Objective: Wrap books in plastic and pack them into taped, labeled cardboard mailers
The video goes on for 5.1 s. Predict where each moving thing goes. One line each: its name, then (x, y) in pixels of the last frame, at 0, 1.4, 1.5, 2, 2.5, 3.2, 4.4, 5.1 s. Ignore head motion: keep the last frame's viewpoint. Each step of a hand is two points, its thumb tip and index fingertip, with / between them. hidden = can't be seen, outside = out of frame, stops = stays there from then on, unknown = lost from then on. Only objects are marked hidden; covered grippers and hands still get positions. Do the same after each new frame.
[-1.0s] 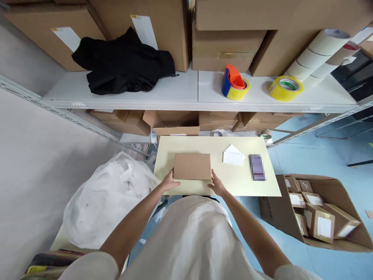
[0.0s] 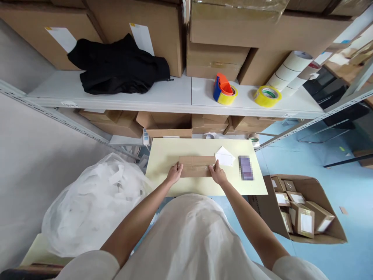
white shipping label: (224, 159) (222, 163) (222, 163) (224, 161) (227, 149) (230, 156) (221, 149) (208, 163)
left hand: (182, 165)/(181, 164) (206, 165)/(204, 159) (206, 164)/(204, 159) (206, 164)/(204, 160) (230, 147)/(228, 145) (235, 151)/(234, 153) (228, 140)/(226, 143) (206, 167)/(204, 168)
right hand: (210, 165)/(217, 159) (226, 167)/(223, 164) (227, 167)/(223, 164) (227, 167)/(225, 168) (229, 159)/(227, 154) (236, 154)/(233, 155) (241, 155)/(238, 150) (209, 171)/(205, 161)

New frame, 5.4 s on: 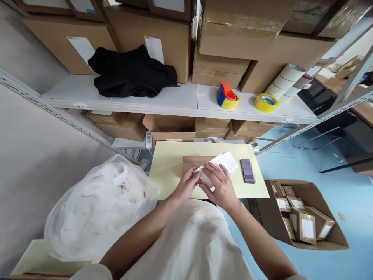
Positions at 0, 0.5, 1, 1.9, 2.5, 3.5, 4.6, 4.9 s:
white shipping label: (206, 174) (209, 173) (194, 177) (193, 170) (213, 167) (222, 155) (206, 179) (203, 167)
left hand: (202, 172)/(203, 171) (200, 180)/(200, 185) (201, 190)/(202, 195) (201, 189)/(201, 194) (187, 163)/(184, 165) (206, 153)/(201, 145) (193, 179)/(192, 184) (191, 167)/(191, 170)
right hand: (203, 183)/(199, 170) (204, 193)/(200, 182) (204, 194)/(200, 191) (204, 192)/(201, 189) (225, 166)/(227, 171) (230, 157)/(230, 161) (219, 175)/(219, 181) (215, 167)/(215, 172)

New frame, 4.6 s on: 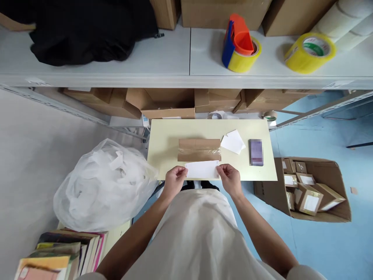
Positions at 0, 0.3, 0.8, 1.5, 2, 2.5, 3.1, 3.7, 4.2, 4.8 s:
taped brown cardboard mailer: (199, 149) (199, 149) (199, 149) (199, 149) (199, 149) (194, 156) (197, 155) (276, 176) outside outside
white shipping label: (202, 170) (201, 154) (200, 150) (200, 148) (201, 150) (200, 150) (201, 153) (262, 173) outside hidden
left hand: (187, 169)/(186, 173) (186, 154)/(186, 157) (188, 151)/(188, 153) (199, 158)/(201, 148) (193, 154)/(192, 142) (196, 153)/(178, 138) unknown
right hand: (218, 166)/(218, 171) (215, 154)/(215, 159) (213, 149)/(213, 152) (199, 156)/(201, 144) (206, 156)/(212, 144) (208, 153)/(220, 143) (216, 157)/(218, 150) (282, 193)/(285, 183) outside (328, 222)/(334, 218)

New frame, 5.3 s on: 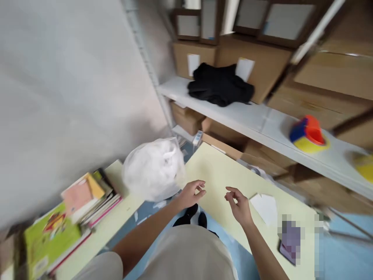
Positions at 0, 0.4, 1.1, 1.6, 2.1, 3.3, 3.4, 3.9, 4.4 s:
small pink book: (78, 195) (78, 195) (80, 196) (94, 202) (123, 187) (235, 192) (234, 191) (234, 195) (233, 184)
left hand: (206, 193)/(207, 185) (128, 221)/(126, 216) (81, 208)/(78, 202) (92, 223)/(85, 212) (106, 206)/(117, 189) (225, 194)/(224, 195) (224, 192)/(223, 192) (221, 189)/(222, 188) (218, 180)/(223, 186)
right hand: (228, 194)/(226, 191) (157, 200)/(154, 198) (77, 206)/(78, 198) (88, 209)/(90, 205) (112, 205)/(114, 190) (255, 186)/(248, 189) (255, 186)/(250, 187) (251, 192)/(253, 187) (249, 187)/(247, 185)

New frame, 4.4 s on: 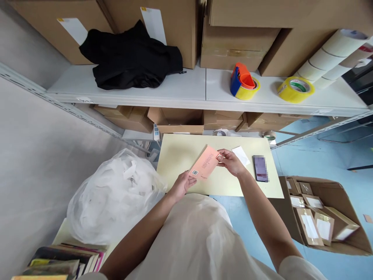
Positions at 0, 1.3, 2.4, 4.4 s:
small pink book: (205, 163) (224, 174) (206, 168) (170, 143)
left hand: (189, 171)/(198, 170) (211, 182)/(211, 179) (196, 172)/(197, 168) (169, 152)/(169, 146)
right hand: (218, 157)/(217, 156) (231, 164)/(226, 150) (216, 169)/(213, 168) (183, 155)/(184, 153)

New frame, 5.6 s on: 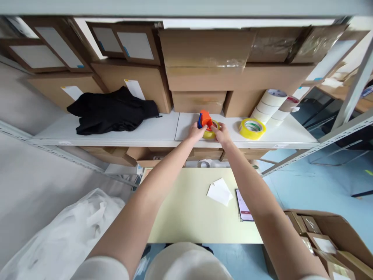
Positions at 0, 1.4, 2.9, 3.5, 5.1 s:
orange and blue tape dispenser: (207, 125) (220, 213) (165, 256) stops
white plastic wrap sheet: hidden hidden (72, 262) (61, 265) (10, 274)
left hand: (207, 126)/(203, 125) (217, 229)/(214, 212) outside/(84, 274) outside/(76, 275) outside/(27, 258)

